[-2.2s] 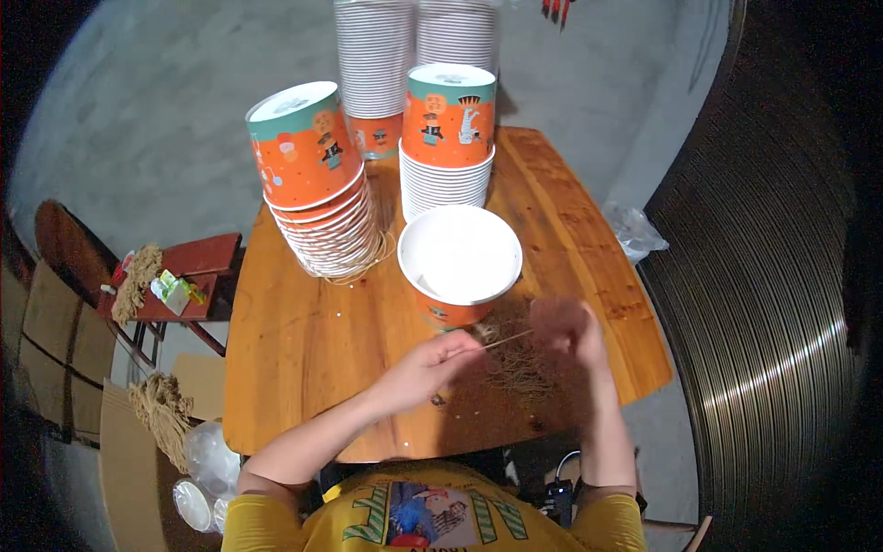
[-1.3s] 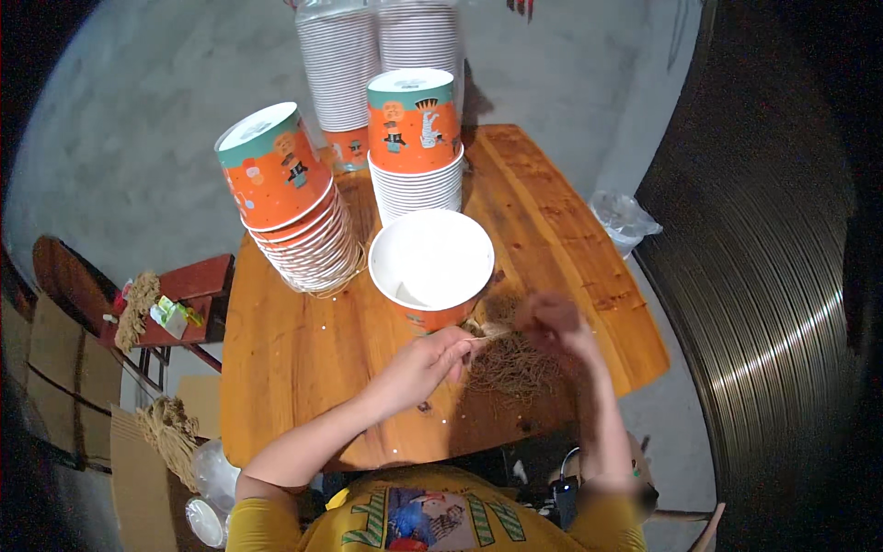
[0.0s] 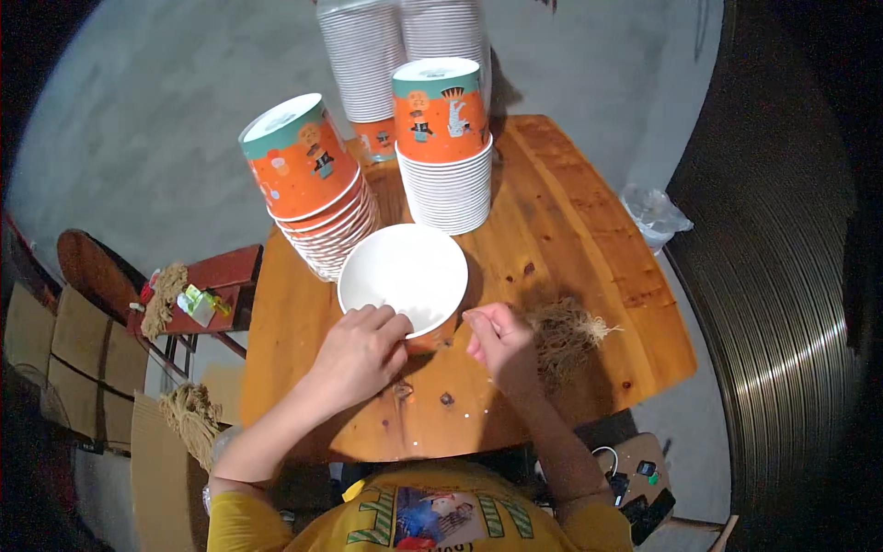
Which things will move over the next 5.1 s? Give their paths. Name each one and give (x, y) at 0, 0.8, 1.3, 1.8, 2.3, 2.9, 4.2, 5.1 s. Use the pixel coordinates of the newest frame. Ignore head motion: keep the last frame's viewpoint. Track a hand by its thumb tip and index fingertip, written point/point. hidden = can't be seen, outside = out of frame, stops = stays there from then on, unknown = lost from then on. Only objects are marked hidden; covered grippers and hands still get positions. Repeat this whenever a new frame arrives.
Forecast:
orange paper bucket with white interior: (403, 286) (406, 285) (404, 284) (402, 284) (400, 282) (407, 287) (425, 295) (425, 295)
single strand of twine: (480, 328) (490, 325) (464, 326) (458, 314) (456, 292) (464, 291) (497, 306) (471, 325)
left hand: (397, 350)/(402, 333) (436, 315)/(435, 304) (437, 309)/(444, 293) (447, 300)/(440, 302) (446, 284)/(441, 283) (461, 305)/(463, 296) (481, 306)/(487, 318) (479, 312)/(483, 306)
right hand: (472, 315)/(468, 323) (477, 325)/(480, 326) (459, 314)/(464, 317) (457, 310)/(461, 314) (455, 299)/(455, 290) (465, 292)/(465, 294) (509, 303)/(510, 301) (466, 330)/(473, 326)

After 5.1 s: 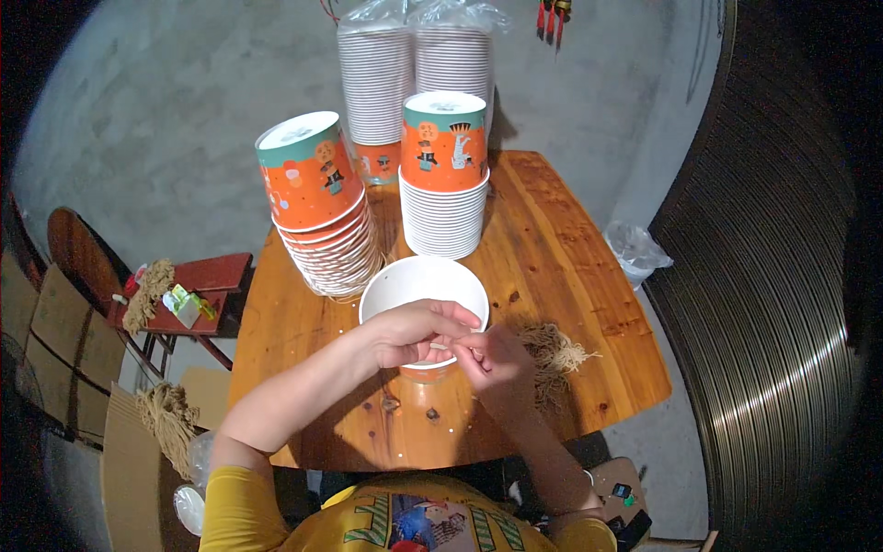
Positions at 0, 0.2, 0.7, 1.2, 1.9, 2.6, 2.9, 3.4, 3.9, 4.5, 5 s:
single strand of twine: (462, 342) (471, 336) (470, 328) (469, 327) (471, 328) stops
left hand: (471, 331)/(474, 326) (466, 331)/(468, 321) (464, 335)/(467, 316) (461, 328)/(462, 306) (465, 331)/(462, 327) (465, 327)/(461, 321) (468, 331)/(465, 311) (471, 331)/(461, 302) (473, 332)/(472, 304) (470, 334)/(475, 307) (465, 329)/(468, 315)
right hand: (458, 346)/(465, 343) (476, 338)/(480, 334) (473, 337)/(481, 331) (478, 329)/(482, 333) (477, 334)/(482, 330) (482, 330)/(488, 330) (485, 333)/(490, 331) (489, 336)/(491, 335) (480, 336)/(488, 332) (486, 329)/(487, 336) (488, 330)/(487, 335)

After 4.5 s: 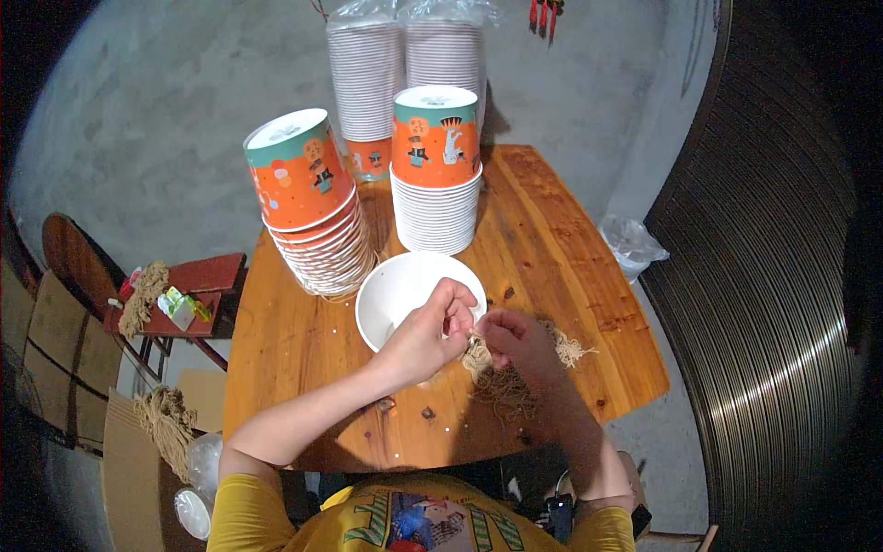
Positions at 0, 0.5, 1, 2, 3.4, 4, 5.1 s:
orange paper bucket with white interior: (421, 308) (421, 308) (421, 308) (417, 310) (427, 311) (418, 321) (409, 340)
single strand of twine: (475, 331) (471, 330) (460, 338) (466, 335) (431, 328) (438, 307) (436, 320)
left hand: (464, 333)/(468, 306) (459, 327)/(462, 314) (442, 334)/(443, 331) (445, 352)/(434, 341) (424, 371)/(416, 350) (357, 355)/(365, 340) (456, 353)/(447, 342)
right hand: (481, 327)/(481, 334) (482, 328)/(482, 333) (477, 336)/(476, 336) (488, 348)/(492, 339) (442, 301)/(448, 303) (470, 286)/(459, 287) (460, 306)/(443, 303)

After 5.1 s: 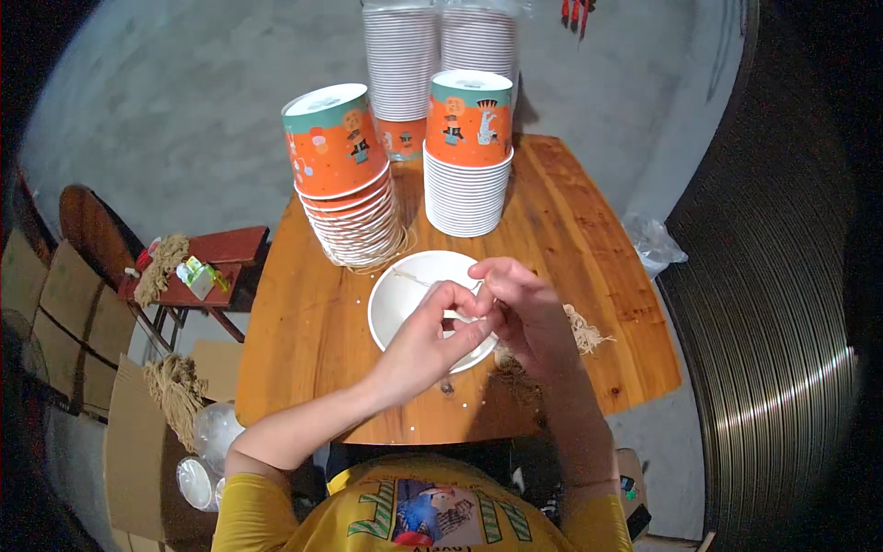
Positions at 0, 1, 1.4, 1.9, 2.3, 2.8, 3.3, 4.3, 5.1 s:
orange paper bucket with white interior: (433, 313) (433, 313) (433, 313) (437, 312) (426, 302) (429, 302) (435, 302) (451, 309) (462, 314)
single strand of twine: (466, 290) (504, 293) (509, 296) (501, 296) stops
left hand: (483, 324)/(474, 314) (460, 327)/(447, 328) (502, 333)/(500, 319) (468, 370)/(468, 345) (444, 358)/(464, 325) (445, 356)/(465, 324) (450, 361)/(468, 325) (476, 321)/(473, 323) (497, 335)/(492, 334)
right hand: (491, 276)/(474, 273) (534, 287)/(524, 284) (515, 329)/(507, 319) (501, 371)/(509, 375) (481, 355)/(487, 355) (479, 348)/(486, 349) (477, 346)/(484, 348) (500, 345)/(507, 333) (494, 342)/(506, 322)

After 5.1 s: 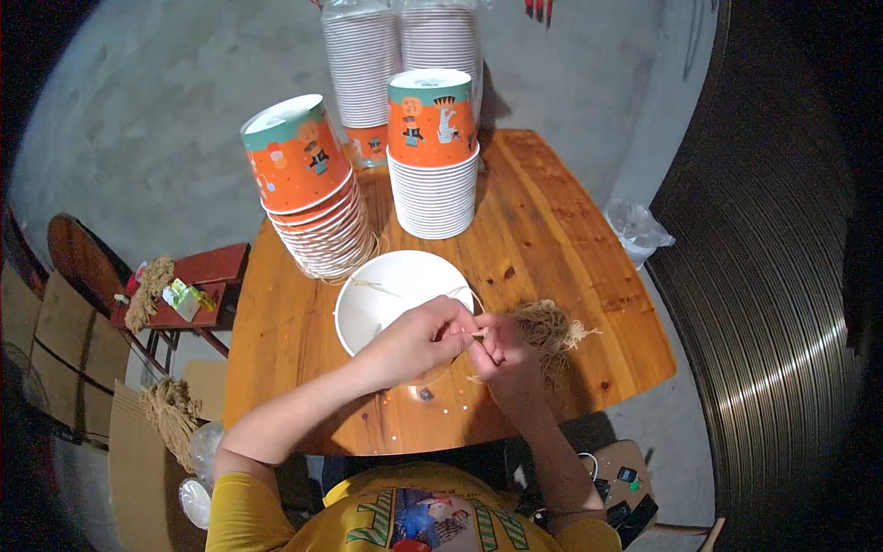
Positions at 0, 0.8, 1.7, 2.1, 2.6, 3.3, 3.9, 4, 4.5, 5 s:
single strand of twine: (470, 291) (461, 309) (478, 334) (481, 341) (473, 340) (479, 336) (477, 335) (477, 335) (482, 345) (483, 348)
left hand: (469, 338)/(464, 338) (478, 337)/(470, 342) (479, 336)/(482, 340) (471, 349)/(474, 341) (482, 334)/(482, 327) (473, 352)/(475, 332) (460, 336)/(467, 321) (461, 338)/(467, 322) (474, 346)/(469, 344) (475, 350)/(470, 339)
right hand: (469, 345)/(479, 324) (474, 308)/(472, 310) (490, 352)/(497, 343) (493, 347)/(500, 343) (487, 359)/(495, 353) (493, 346)/(493, 331) (492, 346)/(499, 342) (492, 346)/(500, 343) (488, 352)/(500, 351) (487, 359)/(495, 357)

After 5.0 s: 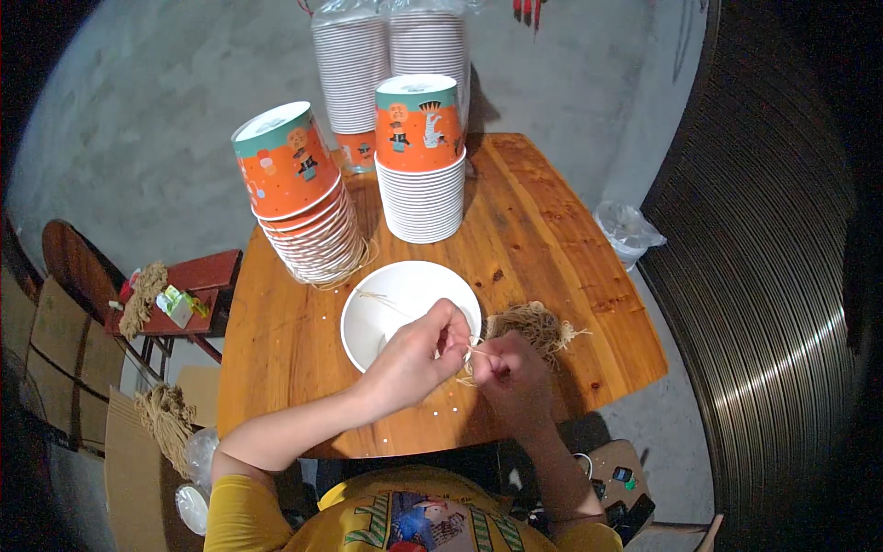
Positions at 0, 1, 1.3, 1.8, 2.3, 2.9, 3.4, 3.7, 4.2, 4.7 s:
left hand: (462, 350)/(458, 340) (464, 347)/(462, 315) (466, 346)/(462, 314) (467, 349)/(458, 319) (463, 347)/(458, 319) (463, 349)/(462, 321) (462, 347)/(460, 324) (466, 349)/(463, 324) (459, 352)/(457, 340) (453, 350)/(455, 346)
right hand: (475, 360)/(483, 358) (489, 352)/(493, 346) (488, 357)/(491, 346) (482, 355)/(483, 350) (479, 347)/(480, 347) (486, 346)/(487, 341) (489, 346)/(493, 339) (482, 350)/(488, 343) stops

